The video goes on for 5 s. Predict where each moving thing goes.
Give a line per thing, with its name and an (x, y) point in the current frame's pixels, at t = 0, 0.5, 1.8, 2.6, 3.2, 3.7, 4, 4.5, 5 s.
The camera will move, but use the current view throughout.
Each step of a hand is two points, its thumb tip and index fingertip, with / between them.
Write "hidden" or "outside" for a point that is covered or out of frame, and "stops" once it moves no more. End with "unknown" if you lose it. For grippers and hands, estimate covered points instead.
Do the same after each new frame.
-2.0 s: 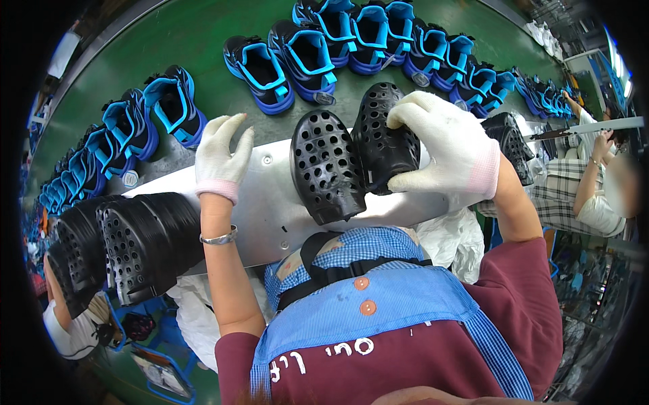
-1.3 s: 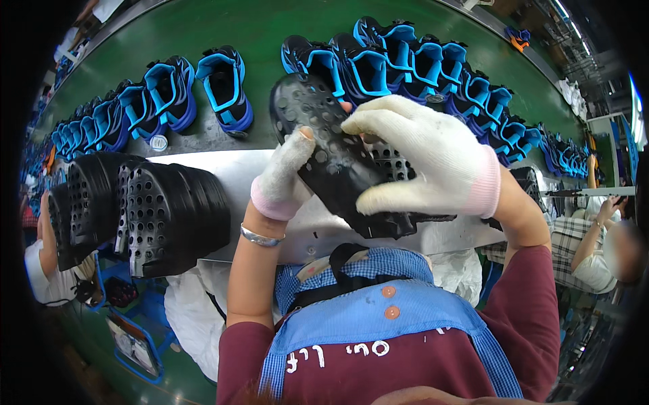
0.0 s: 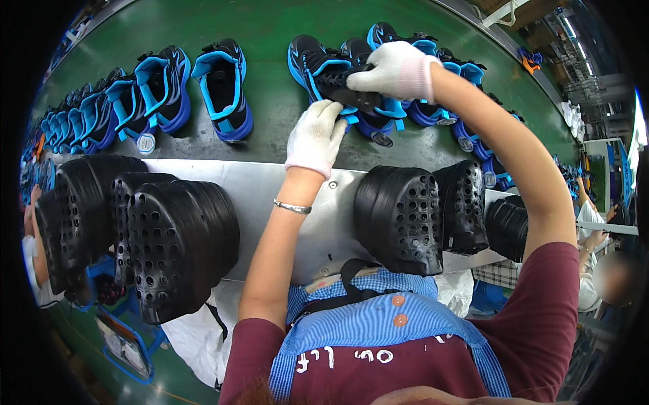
black perforated shoe insert: (414, 223) (414, 223) (414, 223) (414, 223) (437, 239) (359, 211) (344, 168) (358, 92) (325, 83)
black and blue sneaker: (319, 79) (311, 77) (271, 99) (282, 85) (262, 83) stops
black and blue sneaker: (371, 101) (371, 101) (371, 101) (371, 101) (371, 101) (371, 101) (371, 101) (320, 74) (311, 81)
left hand: (343, 122)/(338, 106) (342, 114)/(334, 109) (267, 95)/(247, 91) (290, 96)/(267, 80) (348, 146)/(347, 124) (331, 185)/(355, 143) (303, 123)/(327, 119) (343, 121)/(340, 107) (338, 121)/(337, 108)
right hand: (350, 84)/(382, 89) (322, 81)/(320, 77) (429, 166)/(420, 135) (440, 271)/(447, 221) (459, 296)/(481, 254) (420, 275)/(418, 207) (399, 214)/(402, 171) (378, 91)/(396, 85) (341, 84)/(356, 81)

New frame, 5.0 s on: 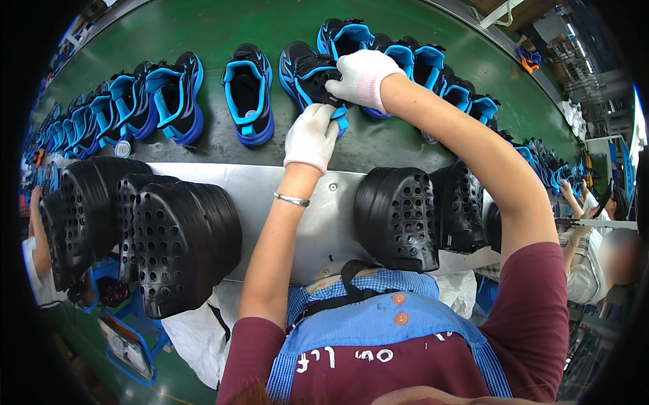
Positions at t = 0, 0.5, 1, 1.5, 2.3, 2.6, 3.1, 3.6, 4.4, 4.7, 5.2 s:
black perforated shoe insert: (463, 208) (463, 208) (463, 208) (463, 208) (463, 208) (463, 208) (463, 208) (463, 208) (463, 208) (467, 282) (449, 288)
black and blue sneaker: (309, 83) (311, 83) (308, 85) (317, 90) (301, 85) (303, 77) (291, 70) (183, 93) stops
black and blue sneaker: (347, 38) (347, 38) (347, 38) (347, 38) (347, 38) (347, 38) (347, 38) (370, 74) (386, 167) (415, 236) (281, 82)
black and blue sneaker: (393, 61) (393, 61) (393, 61) (393, 61) (393, 61) (393, 61) (393, 61) (409, 86) (350, 91) stops
left hand: (335, 121)/(333, 108) (322, 91)/(319, 63) (297, 42)/(291, 48) (316, 90)/(305, 84) (339, 116)/(323, 119) (344, 113)/(329, 115) (361, 85)/(354, 60) (404, 106)/(390, 103) (411, 220)/(390, 207) (432, 293)/(426, 266) (401, 325)/(396, 305)
right hand: (336, 86)/(351, 83) (327, 80)/(348, 78) (316, 78)/(339, 79) (317, 88)/(315, 85) (322, 82)/(316, 79) (326, 79)/(325, 74) (417, 109)/(410, 80) (441, 120)/(434, 99) (497, 327)/(511, 297) (495, 365)/(510, 348) (472, 374)/(486, 361)

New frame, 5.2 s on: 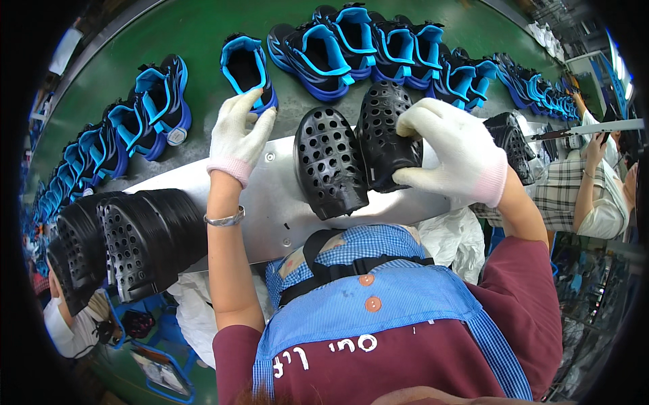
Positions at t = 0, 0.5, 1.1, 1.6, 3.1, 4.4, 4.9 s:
black perforated shoe insert: (389, 137) (218, 140) (164, 103) (181, 81) hidden hidden hidden
black perforated shoe insert: (331, 162) (331, 162) (331, 162) (331, 162) (331, 162) (146, 98) (121, 93)
black and blue sneaker: (247, 71) (247, 71) (247, 71) (247, 71) (136, 75) (126, 80) (126, 80)
left hand: (269, 111)/(259, 93) (92, 136)/(137, 99) (91, 107)/(99, 97) (123, 106)/(123, 96) (156, 81)/(158, 81) (140, 91)/(141, 87) (117, 79)/(133, 64)
right hand: (406, 168)/(409, 129) (137, 186)/(111, 136) (102, 117)/(114, 95) (111, 89)/(129, 81) (143, 74)/(147, 72) (150, 116)/(151, 96) (126, 108)/(119, 81)

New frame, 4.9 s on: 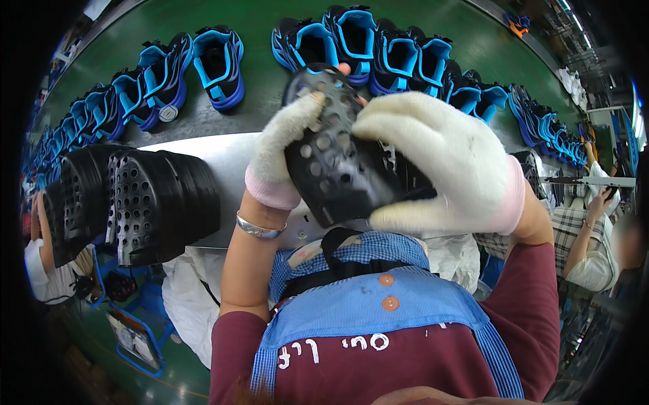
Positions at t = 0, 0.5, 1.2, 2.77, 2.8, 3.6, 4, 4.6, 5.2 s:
black perforated shoe insert: (335, 147) (306, 117) (329, 65) hidden hidden hidden hidden hidden hidden
black perforated shoe insert: (453, 149) (453, 149) (453, 149) (453, 149) (453, 149) (453, 149) (453, 141) (456, 127) (361, 91)
black and blue sneaker: (306, 47) (306, 47) (292, 44) (268, 39) stops
black and blue sneaker: (396, 59) (396, 59) (396, 59) (392, 46) (392, 47) (404, 48) stops
left hand: (305, 92)/(340, 71) (254, 53)/(274, 57) (320, 84)/(312, 65) (334, 55)/(335, 32) (344, 56)/(344, 34) (384, 70)/(367, 69) (379, 76)/(371, 59) (433, 80)/(421, 66) (385, 84)/(386, 68)
right hand: (383, 212)/(366, 128) (334, 135)/(354, 98) (318, 41)/(340, 36) (397, 80)/(403, 69) (396, 79)/(402, 69) (475, 80)/(471, 74) (497, 179)/(502, 135) (512, 189)/(525, 127) (431, 129)/(436, 95)

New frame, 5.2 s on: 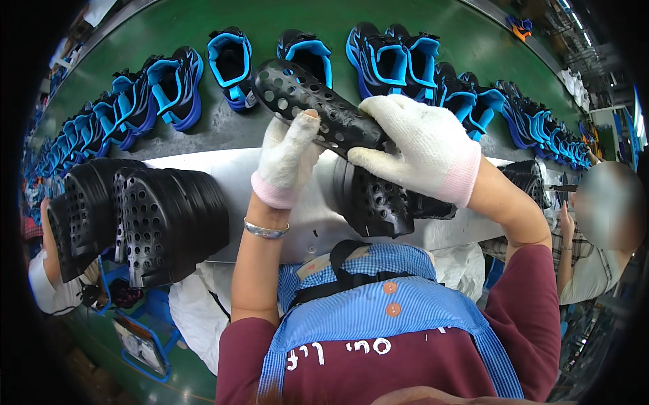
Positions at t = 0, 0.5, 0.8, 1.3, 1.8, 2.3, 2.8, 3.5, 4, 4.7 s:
black perforated shoe insert: (319, 109) (340, 91) (320, 66) hidden hidden hidden hidden hidden hidden hidden
black perforated shoe insert: (382, 202) (382, 202) (382, 202) (382, 202) (382, 202) (382, 202) (390, 178) (382, 160) (361, 106) (397, 79)
black and blue sneaker: (306, 59) (300, 64) (299, 63) (293, 62) (292, 67) (288, 69) (277, 79) (267, 71) stops
black and blue sneaker: (378, 61) (378, 61) (378, 61) (378, 61) (378, 61) (378, 61) (378, 61) (378, 61) (378, 61) (360, 77)
left hand: (308, 114)/(318, 92) (326, 113)/(312, 92) (327, 99)/(320, 90) (319, 100)/(308, 108) (315, 99)/(304, 106) (316, 99)/(300, 98) (309, 110)/(298, 90) (368, 100)/(395, 87) (346, 52)/(356, 52) (364, 36)/(351, 35)
right hand: (361, 155)/(370, 117) (352, 91)/(380, 92) (320, 58)/(350, 58) (289, 67)/(298, 65) (310, 69)/(305, 66) (369, 138)/(379, 125) (423, 231)/(425, 183) (445, 215)/(441, 143) (410, 140)/(417, 109) (410, 66)/(424, 72)

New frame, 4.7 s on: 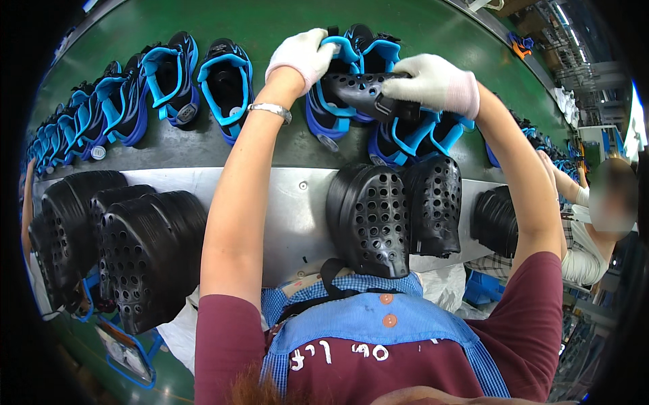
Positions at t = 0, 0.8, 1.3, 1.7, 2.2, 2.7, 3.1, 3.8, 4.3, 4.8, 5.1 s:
black perforated shoe insert: (436, 206) (436, 206) (436, 206) (436, 206) (436, 206) (436, 206) (436, 206) (445, 197) (369, 188) (320, 145) (327, 131)
black and blue sneaker: (329, 91) (309, 86) (303, 80) (296, 79) (292, 77) (259, 65) stops
black and blue sneaker: (376, 53) (376, 53) (376, 53) (376, 53) (376, 53) (376, 53) (361, 77) (348, 93) (344, 96) stops
black and blue sneaker: (402, 132) (402, 132) (402, 132) (402, 132) (402, 132) (414, 114) (387, 97) stops
left hand: (335, 45)/(322, 43) (341, 135)/(331, 116) (329, 133)/(317, 131) (329, 128)/(315, 124) (325, 124)/(310, 126) (356, 99)/(352, 68) (374, 112)/(359, 112) (364, 138)/(343, 136) (341, 181)/(394, 153) (319, 161)/(319, 132) (316, 141)/(323, 122)
right hand: (383, 88)/(401, 92) (315, 97)/(322, 96) (312, 93)/(313, 92) (321, 89)/(315, 83) (361, 138)/(376, 125) (445, 142)/(430, 138) (485, 160)/(480, 141) (466, 247)/(481, 206) (433, 285)/(441, 245) (371, 221)/(380, 170) (365, 187)/(390, 162)

